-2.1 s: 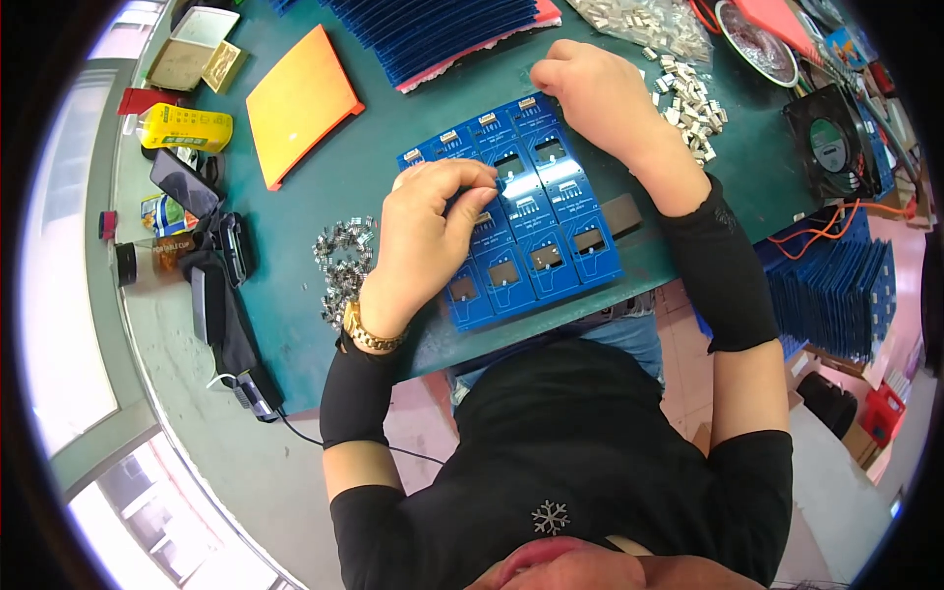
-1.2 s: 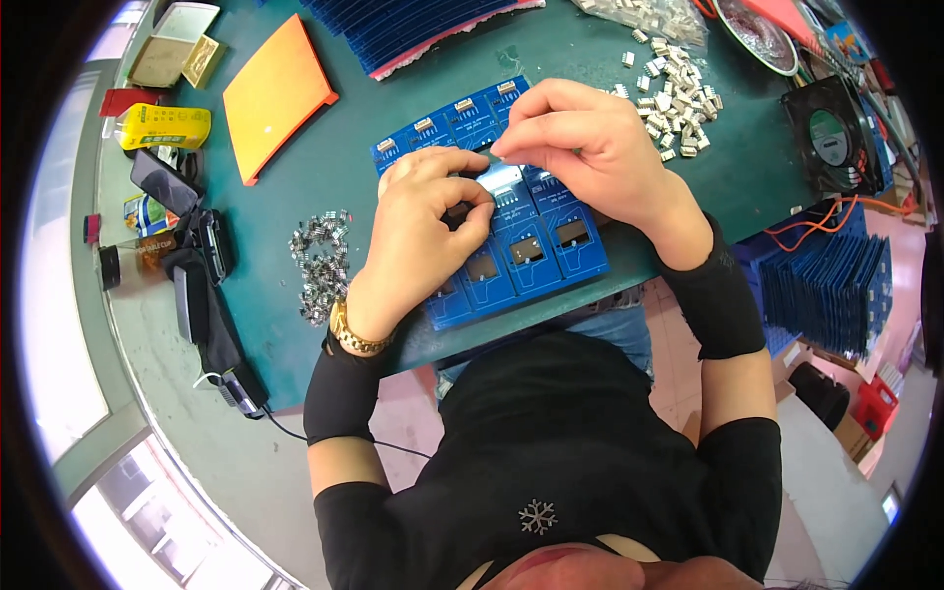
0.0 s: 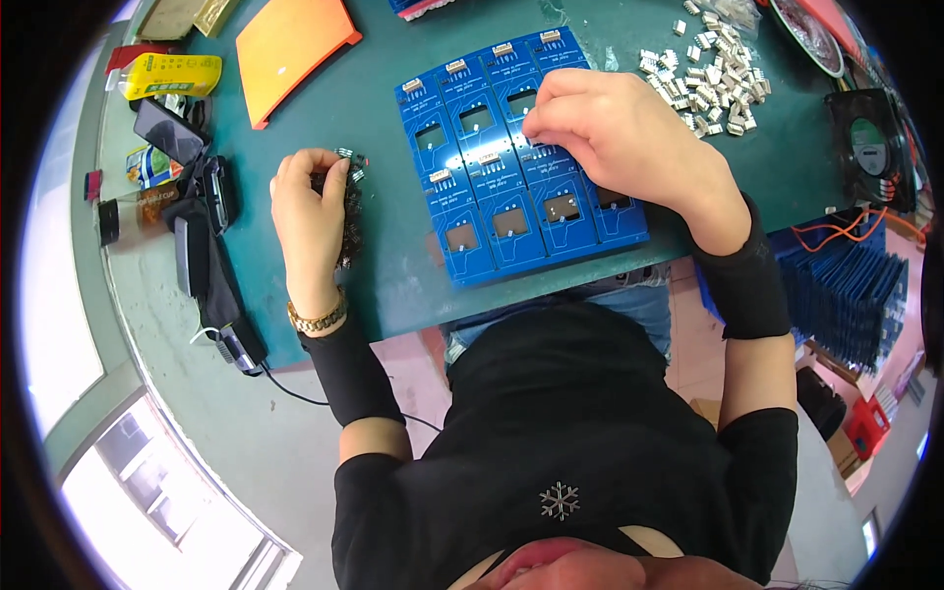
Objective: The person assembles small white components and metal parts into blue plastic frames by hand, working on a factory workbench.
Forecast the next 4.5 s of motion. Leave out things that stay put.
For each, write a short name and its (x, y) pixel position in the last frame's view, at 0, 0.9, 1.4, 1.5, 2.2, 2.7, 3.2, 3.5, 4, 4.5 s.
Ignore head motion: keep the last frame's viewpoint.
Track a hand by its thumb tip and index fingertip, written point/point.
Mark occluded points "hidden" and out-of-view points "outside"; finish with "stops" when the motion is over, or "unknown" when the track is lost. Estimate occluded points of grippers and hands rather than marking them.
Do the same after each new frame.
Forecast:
small white connector: hidden hidden (677, 29) (674, 31) (586, 108) (581, 126) (582, 130) (573, 136) (582, 125) (582, 125)
left hand: (341, 166)/(334, 163) (349, 158)/(345, 155) (332, 154)/(328, 154) (327, 155)/(322, 158) (339, 150)/(330, 141) (304, 139)/(297, 130) (382, 109)/(384, 92) (476, 95)/(490, 82) (521, 91)/(521, 92) (536, 123)/(532, 118)
right hand: (550, 130)/(537, 127) (640, 51)/(644, 41) (684, 16)/(683, 11) (682, 27)/(683, 24) (599, 96)/(586, 87) (584, 117)/(575, 113) (594, 122)/(588, 119) (586, 128)/(573, 129) (679, 38)/(675, 35) (659, 37)/(654, 30)

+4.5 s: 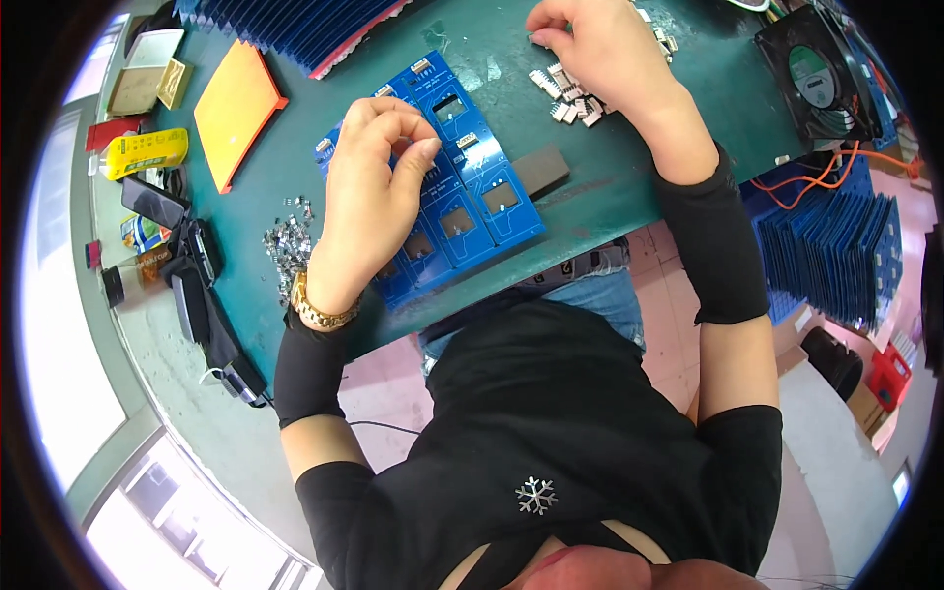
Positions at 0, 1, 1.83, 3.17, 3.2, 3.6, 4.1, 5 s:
blue circuit board panel: (431, 180) (431, 180) (431, 180) (313, 153) (289, 154) (243, 86) (235, 100) (238, 99)
left hand: (432, 148)/(427, 145) (450, 152)/(445, 150) (470, 152)/(464, 154) (343, 266)/(321, 218) (336, 272)/(315, 223) (281, 213)/(278, 218) (236, 173)/(228, 163) (241, 162)/(236, 153)
right hand: (542, 29)/(539, 22) (541, 23)/(543, 15) (576, 193)/(575, 186) (400, 153)/(389, 138) (366, 146)/(358, 131) (293, 62)/(303, 53) (295, 69)/(305, 60) (299, 69)/(308, 56)

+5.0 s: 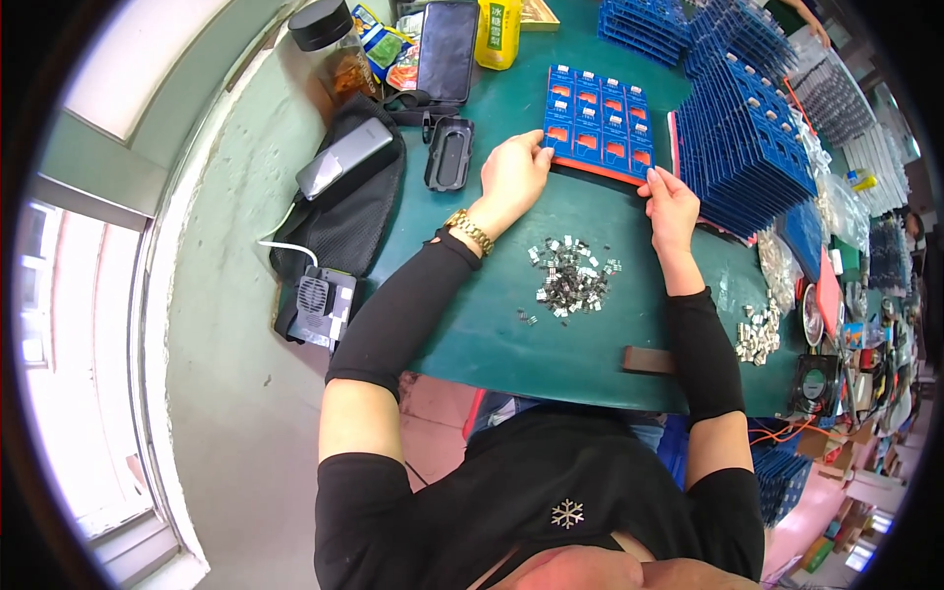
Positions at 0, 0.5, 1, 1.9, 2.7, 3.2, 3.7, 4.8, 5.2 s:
left hand: (549, 153)/(541, 137) (553, 153)/(546, 145) (554, 155)/(548, 148) (545, 161)/(538, 140) (541, 161)/(534, 139) (545, 161)/(539, 140) (537, 166)/(541, 153) (585, 250)/(583, 230) (567, 237)/(574, 228)
right hand: (648, 172)/(646, 166) (650, 172)/(648, 168) (651, 169)/(645, 166) (638, 179)/(633, 171) (644, 181)/(639, 164) (640, 182)/(643, 167) (647, 179)/(635, 165) (743, 328)/(750, 315) (812, 248)/(810, 244)

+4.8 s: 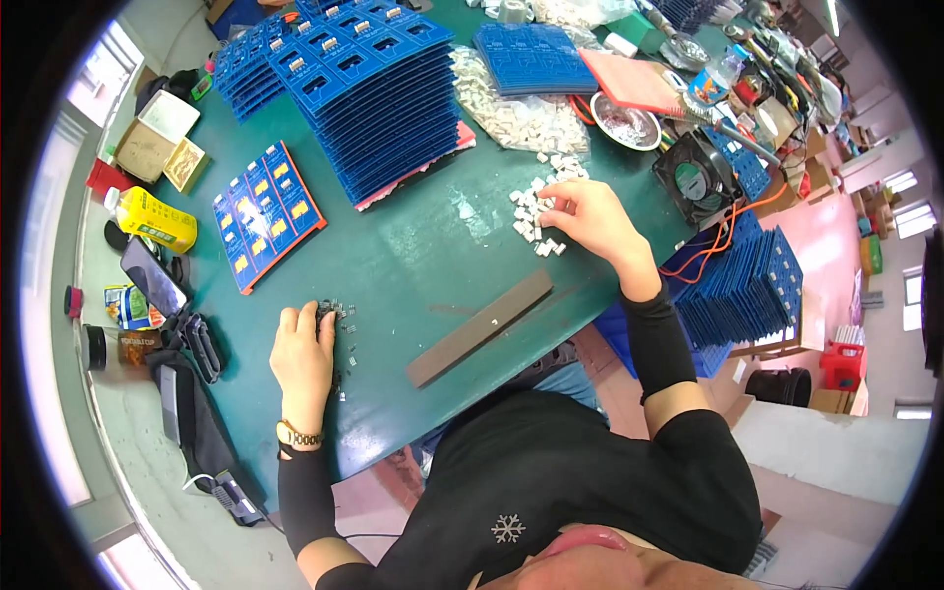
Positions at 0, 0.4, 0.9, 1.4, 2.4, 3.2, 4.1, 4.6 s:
blue circuit board panel: (534, 56) (534, 56) (526, 59) (485, 287) (457, 304) stops
left hand: (329, 317)/(313, 305) (305, 325)/(302, 314) (300, 328)/(296, 319) (303, 324)/(296, 318) (355, 315)/(351, 304) (363, 259)/(359, 260) (327, 235)/(330, 236) (323, 235)/(325, 229)
right hand: (546, 215)/(543, 196) (545, 67)/(545, 66) (582, 89)/(563, 72) (563, 311)/(549, 303) (520, 194)/(512, 186) (418, 241)/(414, 233) (377, 254)/(370, 253) (374, 253)/(368, 251)

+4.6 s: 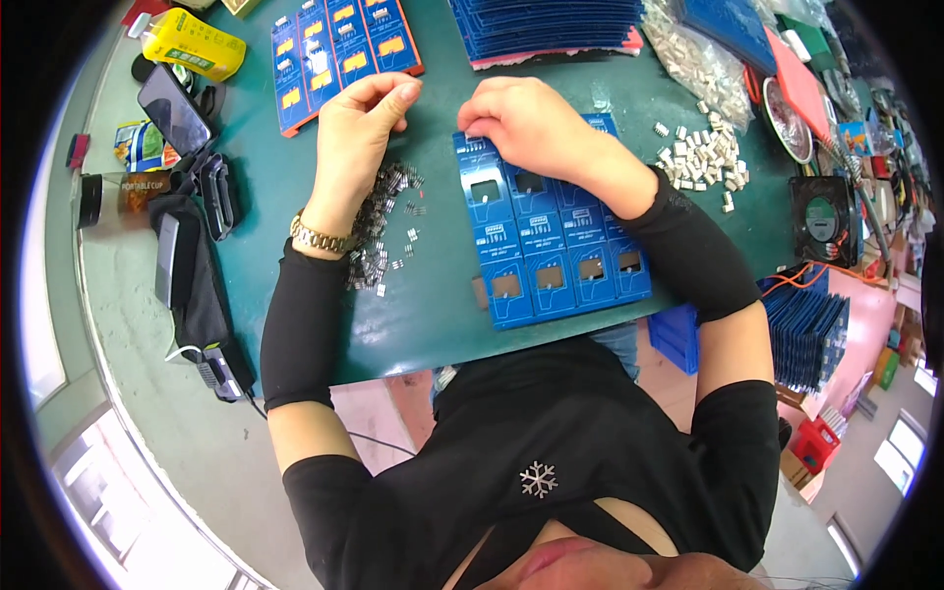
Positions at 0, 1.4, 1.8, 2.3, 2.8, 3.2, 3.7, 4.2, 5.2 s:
small white connector: (469, 136) (467, 138) (465, 141) (473, 146) (482, 152) stops
small white connector: hidden hidden hidden hidden hidden hidden hidden (639, 124) (562, 108)
left hand: (415, 86)/(418, 81) (412, 88)/(418, 90) (416, 93)/(422, 95) (441, 130)/(438, 134) (457, 149)/(453, 150) (458, 169)/(454, 167) (453, 165)/(449, 165) (453, 166)/(447, 168) (408, 181)/(400, 177)
right hand: (472, 127)/(465, 123) (472, 129)/(463, 125) (474, 136)/(465, 133) (481, 151)/(475, 144) (654, 125)/(658, 115) (644, 136)/(641, 110) (641, 150)/(641, 140) (649, 132)/(643, 122) (571, 115)/(566, 105)

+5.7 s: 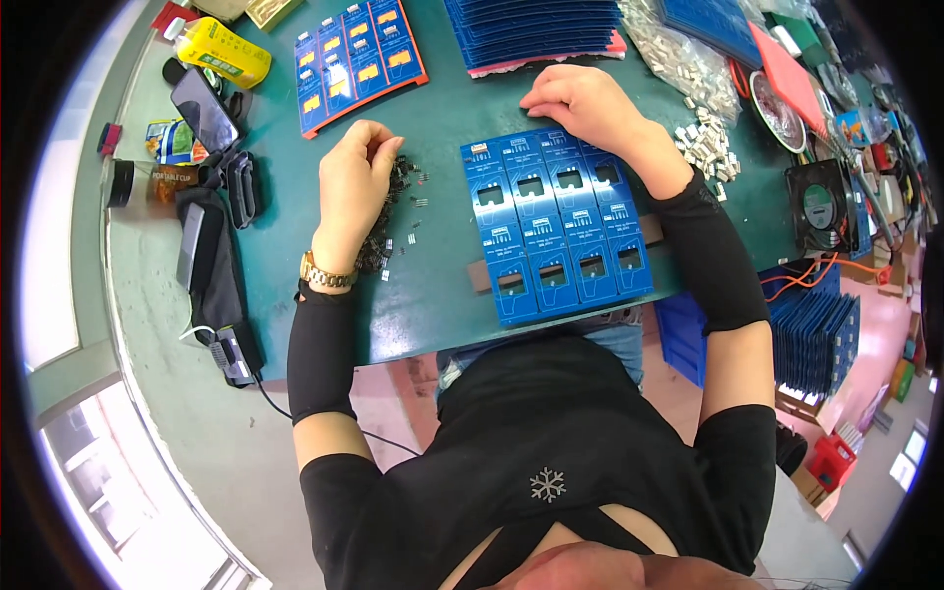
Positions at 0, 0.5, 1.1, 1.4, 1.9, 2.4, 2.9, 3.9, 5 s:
small white connector: (527, 109) (528, 105) (514, 138) (512, 138) (511, 135) (513, 138) (514, 138) (517, 135) hidden
left hand: (396, 141)/(386, 140) (390, 142)/(387, 137) (395, 139)/(393, 135) (393, 136)/(393, 129) (447, 120)/(440, 113) (494, 137)/(489, 130) (499, 137)/(495, 137) (498, 133)/(491, 134) (494, 131)/(488, 129)
right hand: (536, 109)/(529, 102) (535, 108)/(525, 97) (516, 131)/(508, 125) (517, 132)/(508, 129) (512, 132)/(502, 125) (518, 131)/(509, 127) (523, 132)/(511, 130) (527, 131)/(516, 128) (534, 120)/(520, 108)

